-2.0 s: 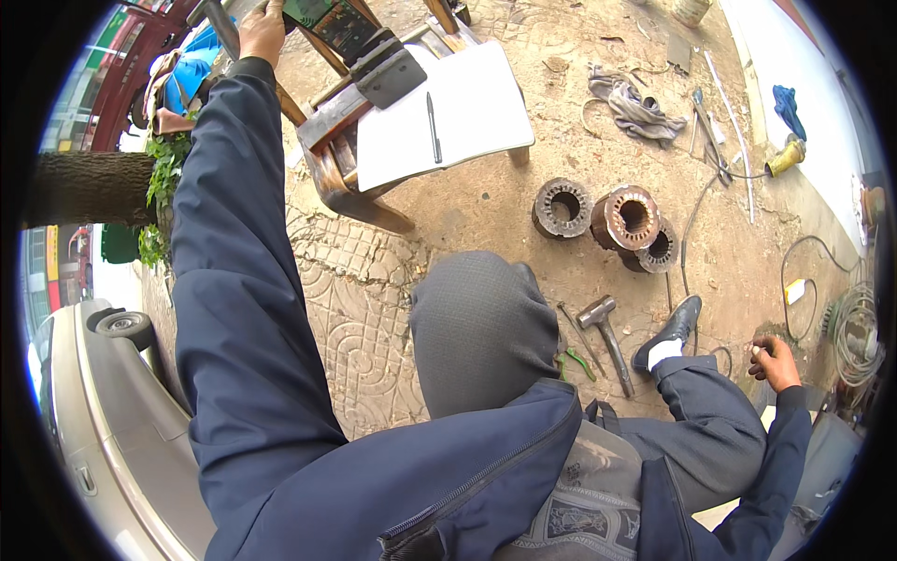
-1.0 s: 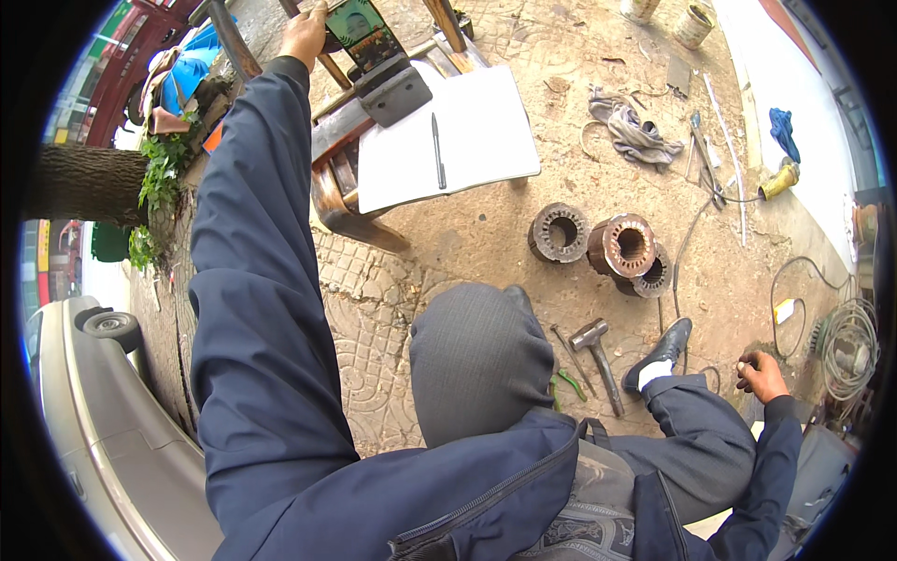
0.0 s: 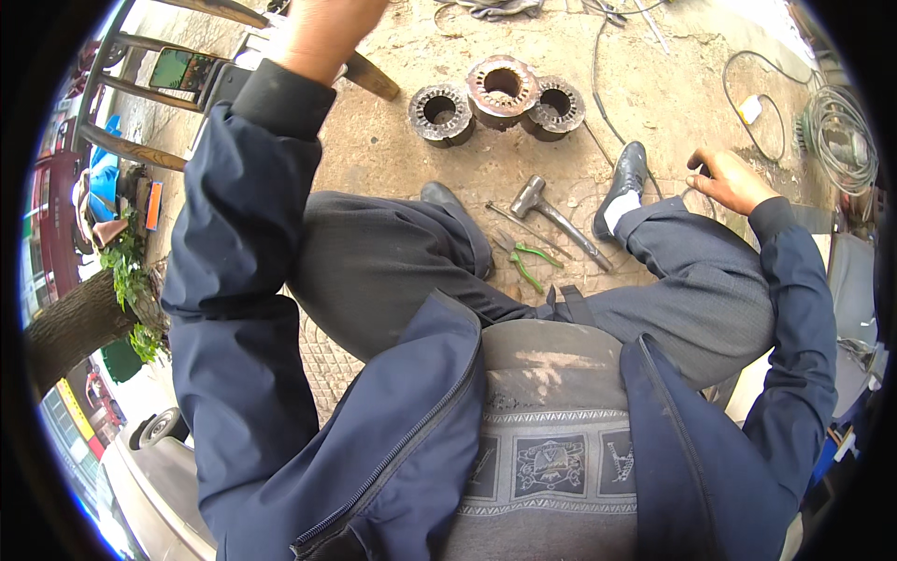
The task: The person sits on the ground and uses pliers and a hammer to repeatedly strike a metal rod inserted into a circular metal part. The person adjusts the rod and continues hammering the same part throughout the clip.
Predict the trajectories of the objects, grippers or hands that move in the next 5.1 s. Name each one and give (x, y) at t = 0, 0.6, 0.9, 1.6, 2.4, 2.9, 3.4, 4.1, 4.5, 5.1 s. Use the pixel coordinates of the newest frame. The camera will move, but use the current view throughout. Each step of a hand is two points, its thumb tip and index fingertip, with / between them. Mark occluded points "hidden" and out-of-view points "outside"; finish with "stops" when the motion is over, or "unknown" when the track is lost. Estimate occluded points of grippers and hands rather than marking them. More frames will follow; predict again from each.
green-handled pliers: (521, 258) (521, 258) (521, 258) (521, 258) (519, 247) (526, 152) (630, 76) (578, 71) (644, 152) (644, 157)
thin metal rod: (528, 230) (528, 230) (528, 230) (528, 230) (512, 222) (547, 117) (653, 51) (653, 108) (664, 106) (671, 108)
left hand: outside (456, 40)/(437, 23) (466, 50)/(450, 35) (456, 58)/(443, 44) (463, 64)/(450, 44) (469, 1)/outside (579, 104)/(598, 93) (547, 90)/(559, 81) (591, 150)/(597, 147) (597, 161)/(599, 153)
right hand: (695, 179)/(698, 165) (655, 186)/(653, 170) (566, 230)/(570, 225) (545, 243)/(541, 232) (541, 247)/(544, 235) (558, 171)/(570, 172) (634, 96)/(611, 97) (646, 94)/(602, 79) (652, 87)/(626, 84) (658, 89)/(634, 89)

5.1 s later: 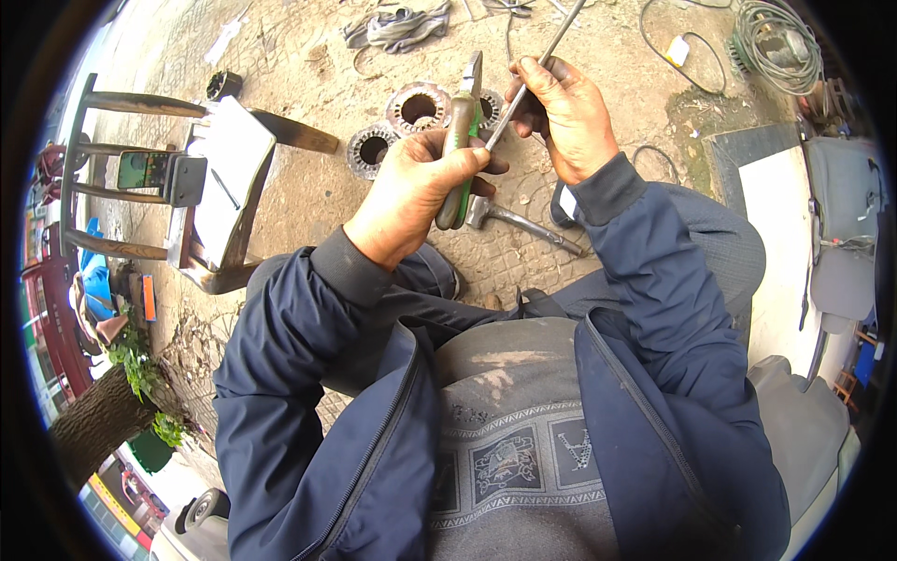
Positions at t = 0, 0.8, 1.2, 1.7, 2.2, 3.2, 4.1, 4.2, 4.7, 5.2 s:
green-handled pliers: (461, 132) (451, 129) (441, 119) (445, 121) (459, 101) (416, 83) (310, 72) (309, 73) (318, 74) (322, 72)
thin metal rod: (533, 74) (544, 73) (544, 79) (544, 79) (543, 75) (490, 53) (372, 66) (373, 67) (380, 72) (381, 70)
left hand: (486, 152)/(495, 144) (478, 148)/(485, 139) (456, 131)/(470, 122) (448, 134)/(466, 135) (472, 152)/(475, 136) (397, 124)/(399, 87) (302, 99)/(280, 84) (304, 100)/(282, 87) (312, 98)/(289, 91) (314, 99)/(291, 89)
right hand: (528, 63)/(511, 72) (540, 74)/(514, 70) (544, 73)/(517, 69) (547, 72)/(519, 66) (541, 75)/(512, 65) (525, 113)/(516, 105) (525, 232)/(527, 217) stops

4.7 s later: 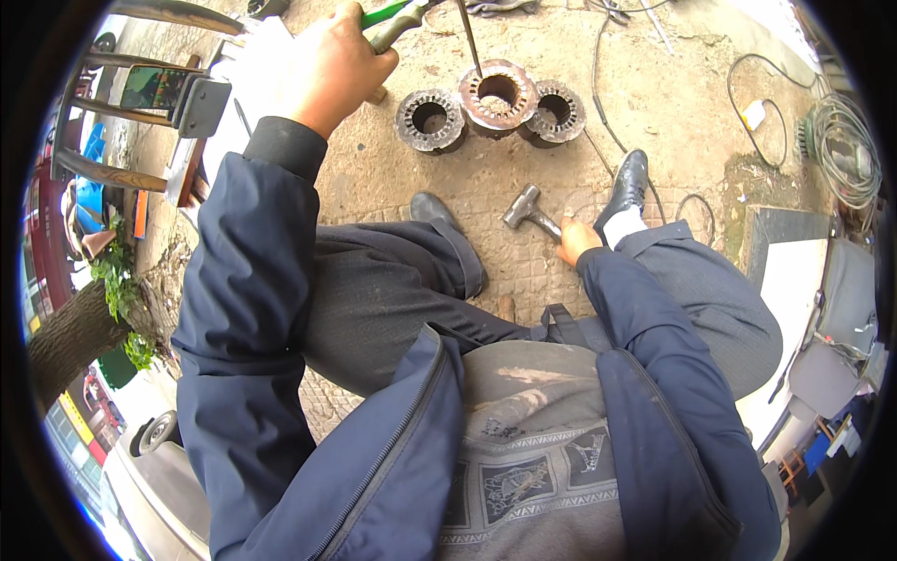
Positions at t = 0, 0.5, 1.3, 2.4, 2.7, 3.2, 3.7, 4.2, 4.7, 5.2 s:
green-handled pliers: (399, 18) (404, 17) (447, 30) (439, 27) (412, 15) (414, 14) (420, 17) (423, 15) (408, 6) (413, 9)
thin metal rod: (469, 36) (470, 34) (484, 46) (479, 38) (470, 22) (478, 29) (486, 32) (483, 31) (493, 21) (486, 27)
metal hammer: (549, 226) (548, 222) (690, 102) (644, 84) (664, 82) (674, 90) (725, 79) (667, 89) (682, 98) (692, 101)
left hand: (384, 45)/(356, 28) (386, 46)/(358, 26) (443, 33)/(385, 8) (416, 46)/outside (388, 45)/(366, 17) (378, 47)/(365, 19) (407, 70)/(386, 9) (387, 100)/(412, 27) (381, 98)/(368, 44) (388, 99)/(390, 36)
right hand: (565, 244)/(567, 229) (564, 241)/(565, 227) (673, 99)/(646, 85) (604, 37)/(610, 69) (649, 55)/(641, 86) (666, 73)/(655, 97) (714, 17)/(676, 37) (640, 34)/(625, 72) (670, 57)/(647, 84) (678, 49)/(650, 76)

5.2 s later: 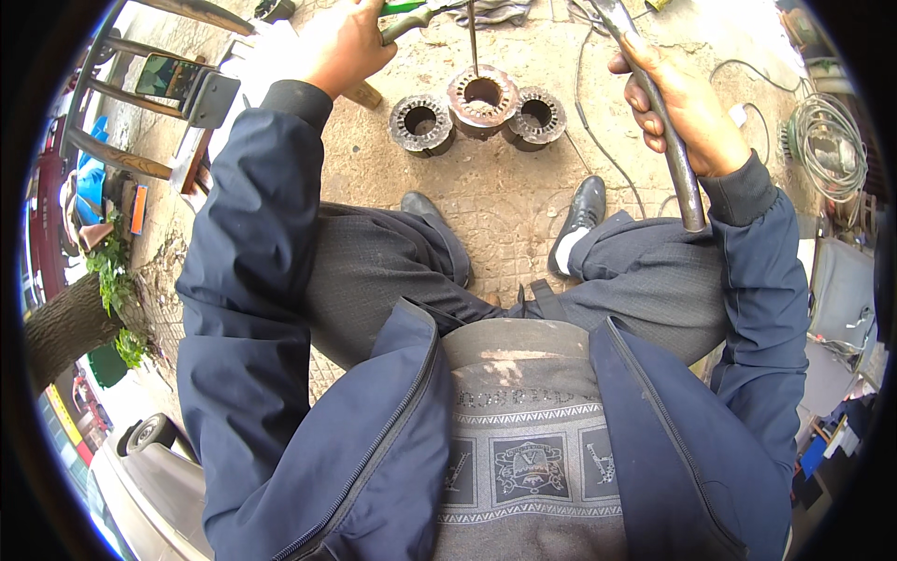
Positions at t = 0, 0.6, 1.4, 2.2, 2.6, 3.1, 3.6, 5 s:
green-handled pliers: (409, 18) (416, 13) (432, 12) (439, 12) (444, 12) (440, 17) (423, 19) (414, 4)
thin metal rod: (472, 35) (482, 36) (479, 34) (483, 42) (490, 43) (485, 38) stops
metal hammer: (646, 84) (676, 62) (606, 71) (675, 143) (660, 146) (617, 71) (652, 94) (675, 90)
left hand: (384, 99)/(388, 42) (389, 84)/(405, 22) (399, 68)/(415, 4) (412, 22)/(403, 4) (432, 20)/(407, 4) (375, 95)/(422, 29) (395, 52)/(383, 5) (400, 80)/(394, 19)
right hand: (632, 42)/(613, 70) outside/(624, 28) (570, 27)/(578, 63) (671, 99)/(642, 124) (647, 106)/(627, 130) (576, 22)/(585, 55) (639, 60)/(628, 89) (661, 23)/(640, 57)

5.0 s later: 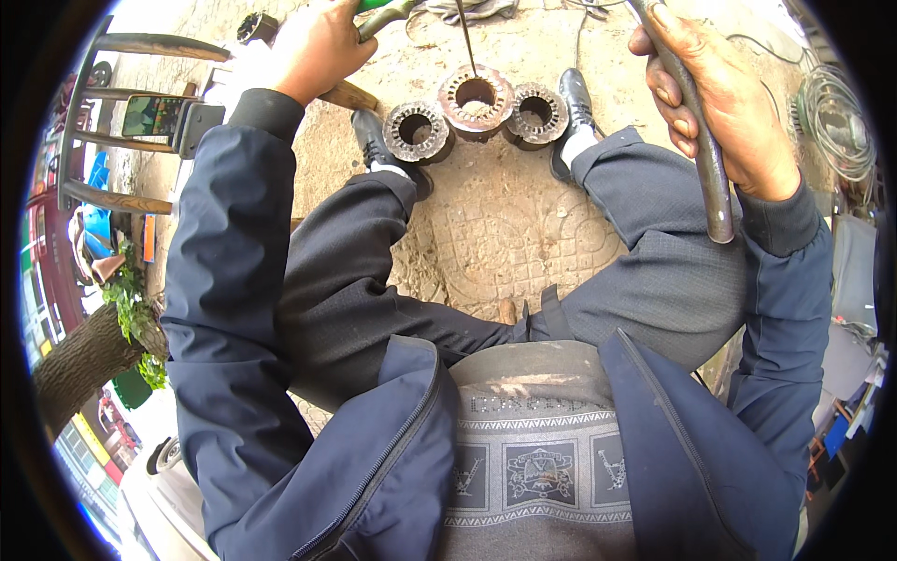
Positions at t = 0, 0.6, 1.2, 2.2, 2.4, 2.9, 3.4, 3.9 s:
green-handled pliers: (385, 14) (383, 15) (416, 14) (397, 24) (400, 17) (409, 17) (397, 15) (395, 13)
metal hammer: (683, 87) (680, 89) (655, 89) (668, 64) (613, 91) (631, 41) (645, 98) (658, 101)
left hand: (382, 98)/(368, 32) (376, 101)/(376, 27) (405, 55)/(387, 15) (372, 103)/(394, 33) (364, 105)/(377, 40) (364, 109)/(395, 28) (372, 93)/(388, 29) (375, 106)/(381, 22)
right hand: (660, 8)/(639, 50) (653, 11)/(640, 55) (624, 31)/(619, 66) outside/(612, 35) (578, 57)/(598, 87) outside/(581, 14) (624, 65)/(624, 96) (638, 53)/(630, 82)

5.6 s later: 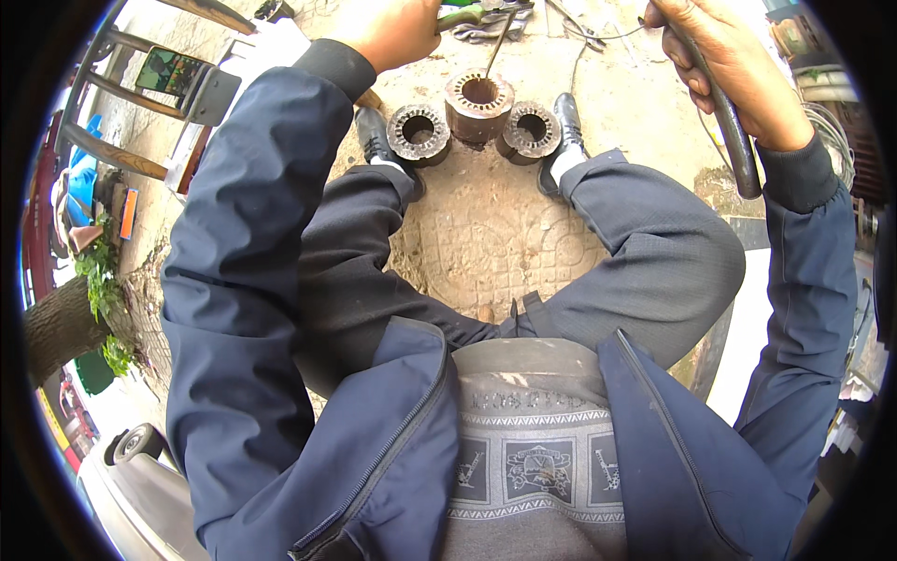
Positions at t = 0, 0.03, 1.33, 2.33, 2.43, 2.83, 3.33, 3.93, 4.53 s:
green-handled pliers: (460, 15) (460, 16) hidden hidden hidden hidden hidden hidden (444, 29)
thin metal rod: (498, 45) (498, 45) (500, 46) (487, 60) (485, 58) (487, 57) (487, 57) (496, 65) (502, 56)
metal hammer: (705, 73) (703, 74) (525, 136) (508, 230) (493, 219) (493, 219) (493, 219) (493, 219) (501, 224)
left hand: (444, 18)/(418, 6) (447, 18)/(420, 6) (454, 18)/(418, 12) (402, 82)/(426, 17) (463, 40)/(438, 8) (451, 19)/(426, 9) (439, 40)/(451, 15) (447, 29)/(430, 24) (446, 40)/(430, 14)
right hand: outside/(660, 32) outside/(661, 30) (511, 141)/(534, 157) (505, 239)/(513, 224) (485, 195)/(487, 165) (473, 138)/(479, 112) (496, 146)/(482, 120) (478, 149)/(479, 124) (522, 222)/(518, 203)

